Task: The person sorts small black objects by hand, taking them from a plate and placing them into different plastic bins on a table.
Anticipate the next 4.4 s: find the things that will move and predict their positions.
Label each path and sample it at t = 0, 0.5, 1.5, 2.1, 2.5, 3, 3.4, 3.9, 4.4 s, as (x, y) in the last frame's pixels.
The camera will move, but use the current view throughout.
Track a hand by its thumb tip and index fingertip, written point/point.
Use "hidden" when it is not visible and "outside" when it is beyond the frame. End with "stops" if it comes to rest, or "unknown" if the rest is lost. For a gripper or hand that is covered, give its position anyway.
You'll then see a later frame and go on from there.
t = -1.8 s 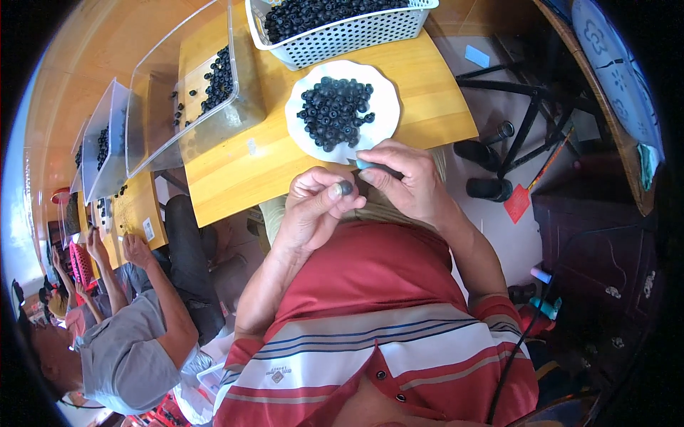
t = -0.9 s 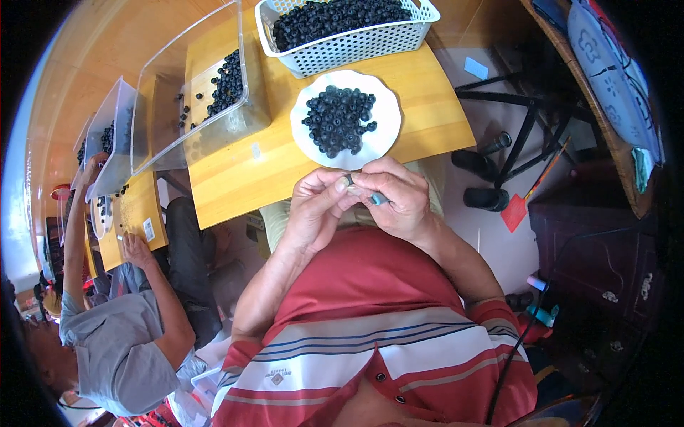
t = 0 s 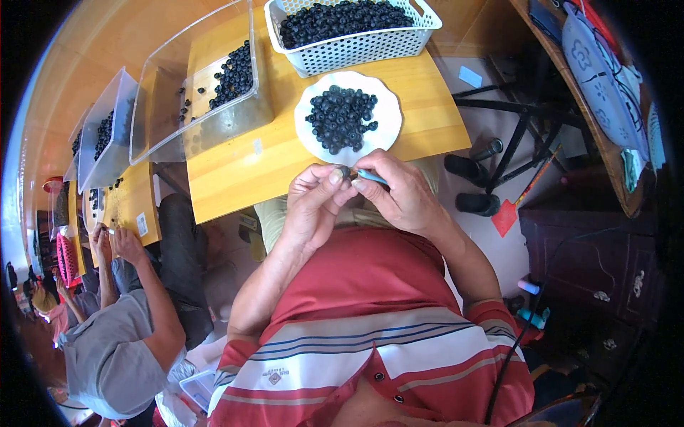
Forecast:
small knife with blue handle: (371, 176) (361, 178) (370, 177) (402, 161) (385, 130) (371, 128) (368, 125) (379, 144) (374, 149)
left hand: (331, 176)/(337, 172) (331, 182)/(336, 178) (331, 164)/(334, 160) (336, 25)/(329, 20) (340, 122)/(340, 116) (340, 143)/(340, 137) unknown
right hand: (360, 181)/(361, 167) (351, 188)/(358, 174) (361, 185)/(364, 172) (401, 170)/(398, 148) (382, 138)/(384, 124) (374, 136)/(374, 124) (373, 137)/(376, 126) (362, 155)/(367, 138) (354, 163)/(357, 142)

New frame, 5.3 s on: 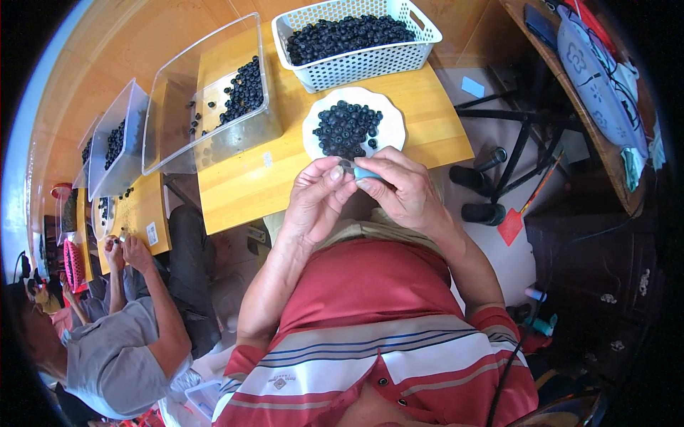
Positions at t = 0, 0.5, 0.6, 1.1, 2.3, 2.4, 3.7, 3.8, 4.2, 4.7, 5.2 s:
small knife with blue handle: (366, 174) (365, 176) (365, 178) (375, 178) (369, 185) (368, 185) (387, 212) (385, 213) (382, 190) (365, 182) (366, 186)
small black round cap: (346, 167) (346, 170) (346, 172) (344, 179) (350, 180) (350, 180) (363, 185) (361, 183) (351, 184) stops
left hand: (332, 171)/(335, 159) (332, 175)/(336, 163) (333, 177)/(336, 164) (331, 182)/(335, 172) (337, 183)/(342, 173) (336, 182)/(341, 172) (352, 186)/(356, 183) (351, 186)/(355, 183) (340, 188)/(343, 184) stops
right hand: (364, 182)/(363, 161) (364, 185)/(362, 164) (363, 187)/(361, 166) (371, 183)/(367, 164) (368, 192)/(364, 173) (368, 192)/(364, 174) (366, 191)/(373, 181) (363, 192)/(371, 182) (358, 197)/(365, 178) (357, 194)/(361, 179) (354, 197)/(376, 189)

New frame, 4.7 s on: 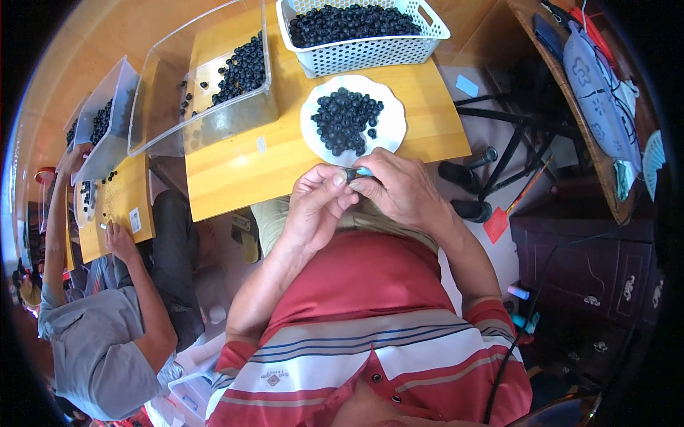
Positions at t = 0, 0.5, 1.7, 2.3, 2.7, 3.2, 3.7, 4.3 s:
small knife with blue handle: (366, 172) (365, 176) (386, 87) (373, 135) (391, 153) (383, 172) (385, 160) (372, 162)
small black round cap: hidden hidden hidden hidden (362, 150) (352, 157) (353, 158) (355, 165)
right hand: (357, 184)/(362, 169) (353, 187)/(376, 180) (375, 94)/(380, 85) (374, 144)/(375, 132) (368, 158)/(371, 144) (362, 178)/(364, 155) (374, 164)/(377, 153) (368, 171)/(366, 156)

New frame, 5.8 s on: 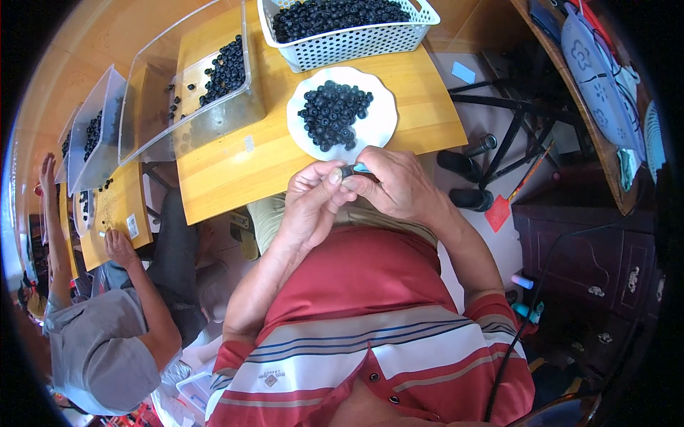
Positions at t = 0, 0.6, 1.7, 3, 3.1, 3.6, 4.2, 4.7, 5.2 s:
small knife with blue handle: (362, 169) (364, 168) (359, 173) (359, 175) (359, 175) (360, 174) (360, 175) (375, 186) (384, 101)
right hand: (348, 185)/(371, 175) (351, 181)/(372, 175) (358, 186)/(354, 161) (357, 185)/(354, 164) (356, 187)/(355, 163) (358, 183)/(355, 162) (359, 185)/(356, 164) (355, 190)/(353, 165) (364, 102)/(369, 83)

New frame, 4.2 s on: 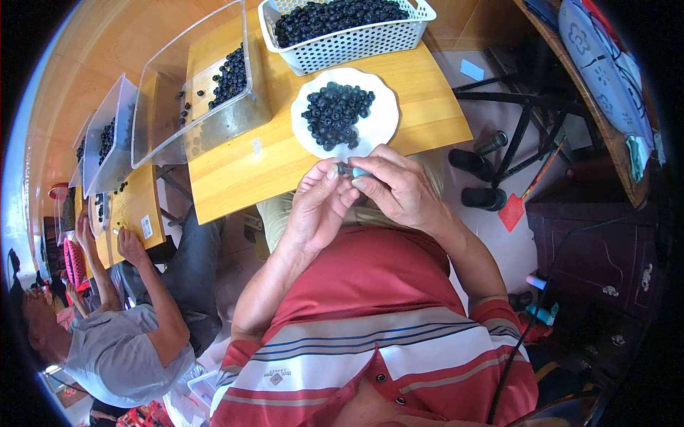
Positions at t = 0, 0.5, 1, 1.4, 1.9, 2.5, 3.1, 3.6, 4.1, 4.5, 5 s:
small knife with blue handle: (361, 172) (377, 183) (383, 98) (367, 117) (362, 146) (370, 160) (369, 169) (368, 166) (353, 170) stops
small black round cap: hidden hidden hidden hidden hidden (349, 158) (337, 165) (333, 163) (337, 165) (340, 167) (340, 170)
right hand: (360, 182)/(357, 162) (358, 187)/(354, 162) (363, 100)/(367, 81) (353, 126)/(350, 109) (360, 152)/(357, 141) (359, 168)/(361, 151) (352, 182)/(362, 160) (353, 175)/(363, 161) (353, 178)/(354, 165) stops

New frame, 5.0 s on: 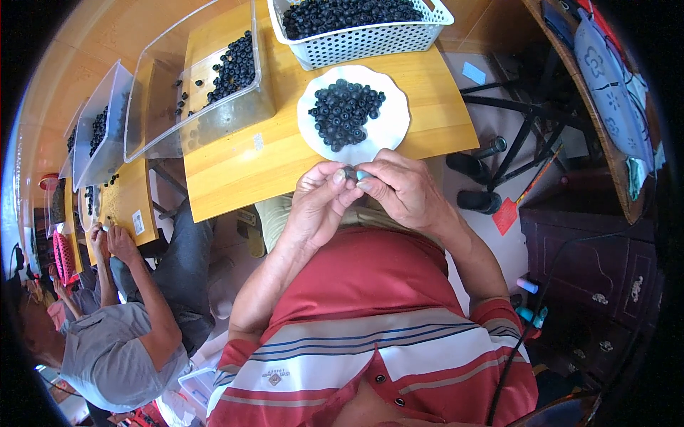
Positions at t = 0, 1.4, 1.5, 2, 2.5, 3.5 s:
small knife with blue handle: (363, 175) (358, 178) (362, 169) (369, 178) (377, 197) (408, 112)
small black round cap: (348, 173) (341, 176) (344, 181) (345, 176) (349, 174) (379, 94)
right hand: (363, 185)/(362, 171) (357, 187)/(357, 167) (359, 182)/(358, 165) (357, 189)/(356, 168) (360, 185)/(355, 170) (384, 103)/(389, 87)

